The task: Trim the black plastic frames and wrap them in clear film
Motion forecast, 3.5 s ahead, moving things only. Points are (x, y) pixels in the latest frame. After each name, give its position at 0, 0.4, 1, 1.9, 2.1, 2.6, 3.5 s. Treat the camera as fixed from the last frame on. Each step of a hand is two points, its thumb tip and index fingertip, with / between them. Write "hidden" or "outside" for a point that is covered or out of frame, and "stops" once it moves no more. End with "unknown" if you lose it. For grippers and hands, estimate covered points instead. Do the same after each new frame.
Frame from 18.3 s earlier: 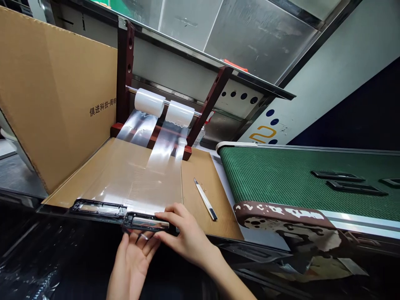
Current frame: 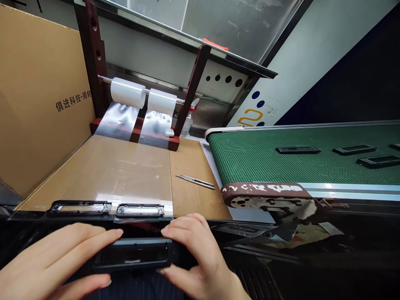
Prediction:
black plastic frame: (134, 254) (137, 235) (144, 226) (144, 233) (144, 233) (145, 235) (145, 264)
right hand: (158, 265)/(162, 237) (161, 240)/(163, 220) (165, 236)/(170, 214) (166, 247)/(170, 220) (166, 248)/(170, 221) (166, 246)/(170, 221) (167, 266)/(161, 275)

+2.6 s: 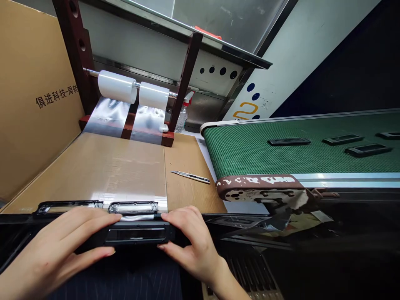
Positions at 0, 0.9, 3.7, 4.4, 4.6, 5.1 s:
black plastic frame: (136, 233) (135, 262) (106, 241) (108, 248) (110, 248) (116, 249)
left hand: (107, 248)/(116, 217) (100, 250)/(122, 242) (58, 265)/(60, 234) (63, 267)/(68, 240) (101, 254)/(90, 212) (69, 265)/(73, 240)
right hand: (157, 243)/(161, 218) (156, 264)/(153, 271) (137, 269)/(152, 213) (144, 254)/(150, 225) (144, 255)/(151, 226) (148, 261)/(153, 227)

